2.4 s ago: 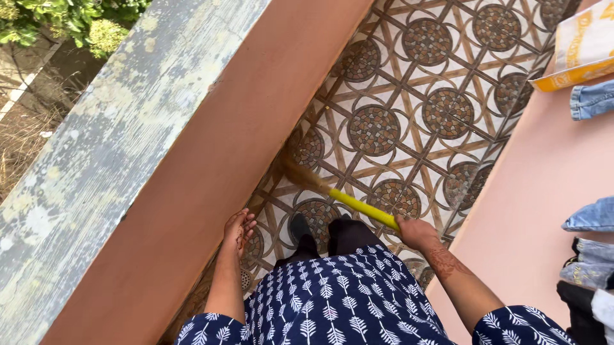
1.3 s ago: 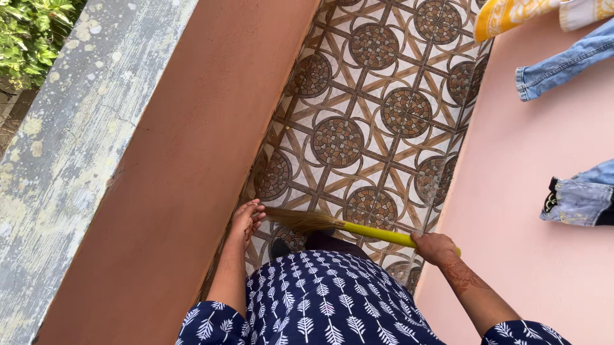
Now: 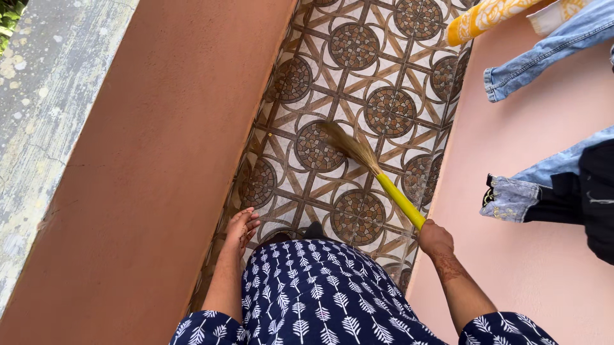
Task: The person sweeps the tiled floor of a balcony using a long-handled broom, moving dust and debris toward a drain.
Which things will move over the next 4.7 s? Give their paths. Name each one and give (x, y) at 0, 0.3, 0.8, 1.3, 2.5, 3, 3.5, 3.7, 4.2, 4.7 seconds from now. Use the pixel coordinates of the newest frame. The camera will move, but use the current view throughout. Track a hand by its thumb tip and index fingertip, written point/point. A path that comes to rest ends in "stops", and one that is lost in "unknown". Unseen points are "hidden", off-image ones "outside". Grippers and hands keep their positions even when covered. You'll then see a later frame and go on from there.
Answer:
grass broom with yellow handle: (383, 179) (360, 200) (392, 211) (385, 232) (320, 212) (344, 110) (313, 186) (308, 136) (379, 148) (358, 143)
left hand: (249, 212)/(252, 209) (248, 205)/(252, 202) (261, 181)/(265, 180) (260, 149)/(265, 149) (246, 125)/(252, 129) (250, 118)/(256, 122) (254, 110)/(260, 115) (253, 106)/(258, 111) (267, 112)/(272, 116) (279, 107)/(284, 110)
right hand: (416, 232)/(428, 229) (412, 260)/(423, 254) (413, 274)/(426, 278) (362, 264)/(357, 265) (304, 218)/(306, 220) (316, 166)/(338, 163) (293, 194)/(298, 195) (296, 161)/(296, 163) (330, 190)/(356, 197) (339, 167)/(339, 170)

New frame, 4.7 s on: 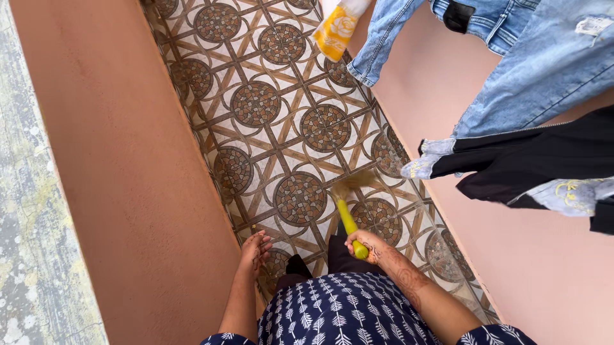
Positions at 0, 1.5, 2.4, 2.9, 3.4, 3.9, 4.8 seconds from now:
grass broom with yellow handle: (342, 207) (411, 153) (409, 158) (356, 158) (394, 144) (322, 135) (346, 126)
left hand: (260, 234)/(264, 230) (296, 197)/(299, 194) (307, 191)/(307, 188) (311, 185)/(312, 182) (294, 187)/(297, 184) (273, 181)/(275, 179) (277, 164)/(280, 162)
right hand: (347, 240)/(348, 240) (415, 192)/(415, 185) (413, 196)/(414, 195) (383, 187)/(380, 184) (397, 175)/(396, 174) (347, 162)/(346, 159) (362, 155)/(360, 151)

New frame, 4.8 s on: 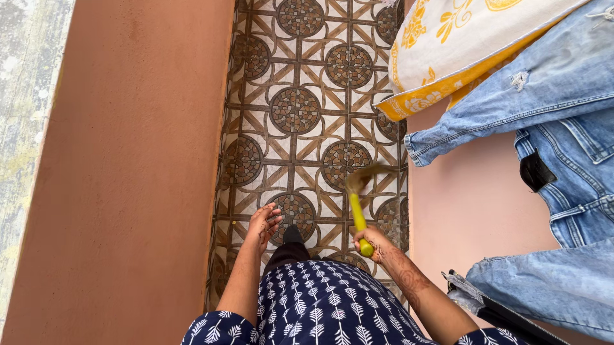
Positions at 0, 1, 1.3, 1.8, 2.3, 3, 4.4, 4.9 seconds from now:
grass broom with yellow handle: (355, 201) (352, 196) (356, 155) (373, 188) (372, 125) (358, 113) (342, 245) (367, 169)
left hand: (269, 208)/(274, 204) (273, 191)/(278, 188) (279, 185)/(284, 183) (268, 184)/(272, 180) (280, 178)/(282, 174) (299, 213)/(299, 208) (346, 318)/(342, 311) (348, 297)/(343, 291)
right hand: (354, 239)/(355, 232) (353, 231)/(355, 227) (380, 213)/(386, 198) (373, 210)/(373, 208) (400, 172)/(396, 161) (390, 135)/(386, 137) (405, 205)/(400, 192) (414, 143)/(411, 131)

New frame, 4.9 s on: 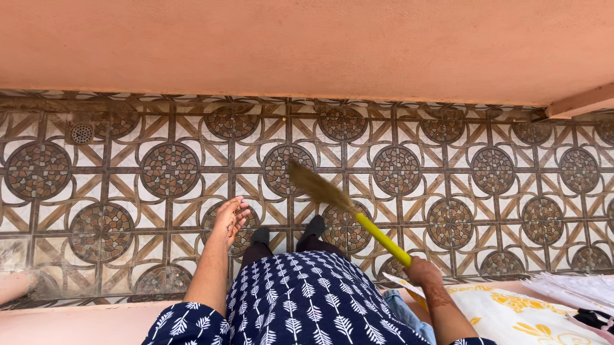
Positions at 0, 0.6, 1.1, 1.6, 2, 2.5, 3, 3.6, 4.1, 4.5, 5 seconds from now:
grass broom with yellow handle: (364, 220) (352, 167) (373, 198) (382, 160) (324, 187) (416, 154) (312, 162) (421, 133) (316, 147) (361, 137) (363, 136)
left hand: (238, 201)/(242, 198) (260, 191)/(264, 188) (277, 189)/(280, 185) (274, 194)/(276, 191) (270, 170)/(273, 168) (269, 154)/(272, 154) (280, 134)/(284, 133) (280, 116)/(284, 117) (285, 107)/(289, 109) (274, 105)/(278, 107) (284, 109)/(288, 111)
right hand: (399, 266)/(411, 263) (389, 228)/(401, 230) (412, 240)/(424, 239) (407, 229)/(420, 228) (373, 222)/(381, 215) (422, 210)/(435, 212) (367, 198)/(372, 193) (418, 183)/(429, 185) (360, 186)/(368, 184) (386, 176)/(391, 182) (381, 189)/(392, 186)

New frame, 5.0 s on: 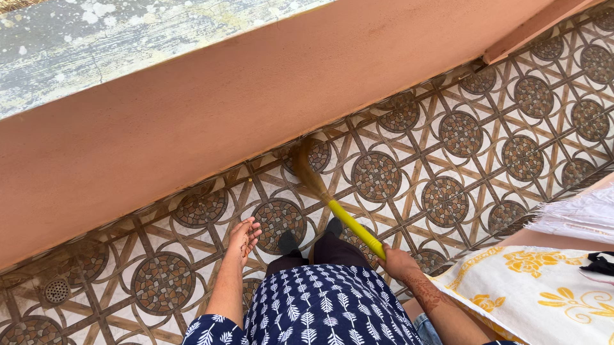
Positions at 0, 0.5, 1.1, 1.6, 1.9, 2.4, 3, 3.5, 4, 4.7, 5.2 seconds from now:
grass broom with yellow handle: (337, 208) (365, 215) (363, 192) (381, 190) (434, 154) (391, 196) (460, 164) (393, 201) (455, 163) (456, 202) (418, 178)
left hand: (249, 222)/(253, 218) (274, 210)/(277, 207) (300, 199)/(303, 197) (313, 192)/(315, 190) (317, 194)/(320, 191) (330, 183)/(331, 182) (328, 187)/(330, 186) (338, 181)/(340, 179) (333, 186)/(334, 184) (339, 179)/(340, 177) (337, 180)/(338, 179)
right hand: (378, 260)/(386, 249) (411, 256)/(416, 247) (415, 244)/(415, 228) (426, 227)/(429, 219) (440, 196)/(449, 197) (445, 240)/(435, 221) (478, 210)/(474, 199) (448, 241)/(432, 228) (468, 208)/(471, 204) (495, 241)/(488, 226) (470, 235)/(464, 217)

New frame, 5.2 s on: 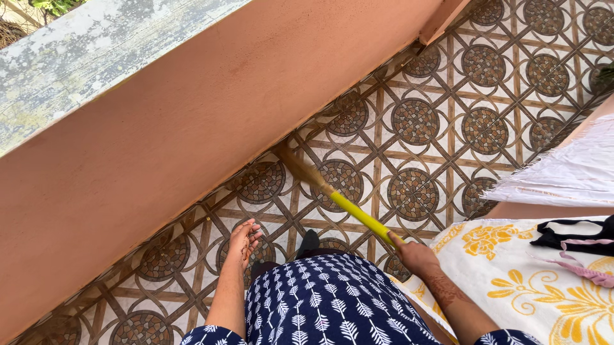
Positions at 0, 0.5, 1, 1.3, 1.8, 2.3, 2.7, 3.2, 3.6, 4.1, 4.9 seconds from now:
grass broom with yellow handle: (339, 198) (393, 209) (324, 209) (323, 223) (366, 164) (349, 223) (376, 210) (328, 260) (349, 184) (346, 252) (397, 214)
left hand: (249, 224)/(253, 220) (245, 221)/(250, 218) (251, 218)/(255, 214) (247, 217)/(252, 212) (246, 206)/(251, 205) (247, 161)/(252, 161) (263, 146)/(268, 149) (281, 155)/(286, 158) (278, 149)/(283, 152) (276, 144)/(281, 148) (297, 135)/(301, 139)
right hand: (398, 250)/(391, 230) (426, 245)/(425, 227) (383, 257)/(373, 239) (375, 250)/(367, 235) (381, 234)/(395, 215) (369, 277)/(384, 274) (345, 276)/(358, 285) (307, 261)/(308, 267) (332, 217)/(330, 221) (311, 253)/(316, 257) (341, 235)/(362, 239)

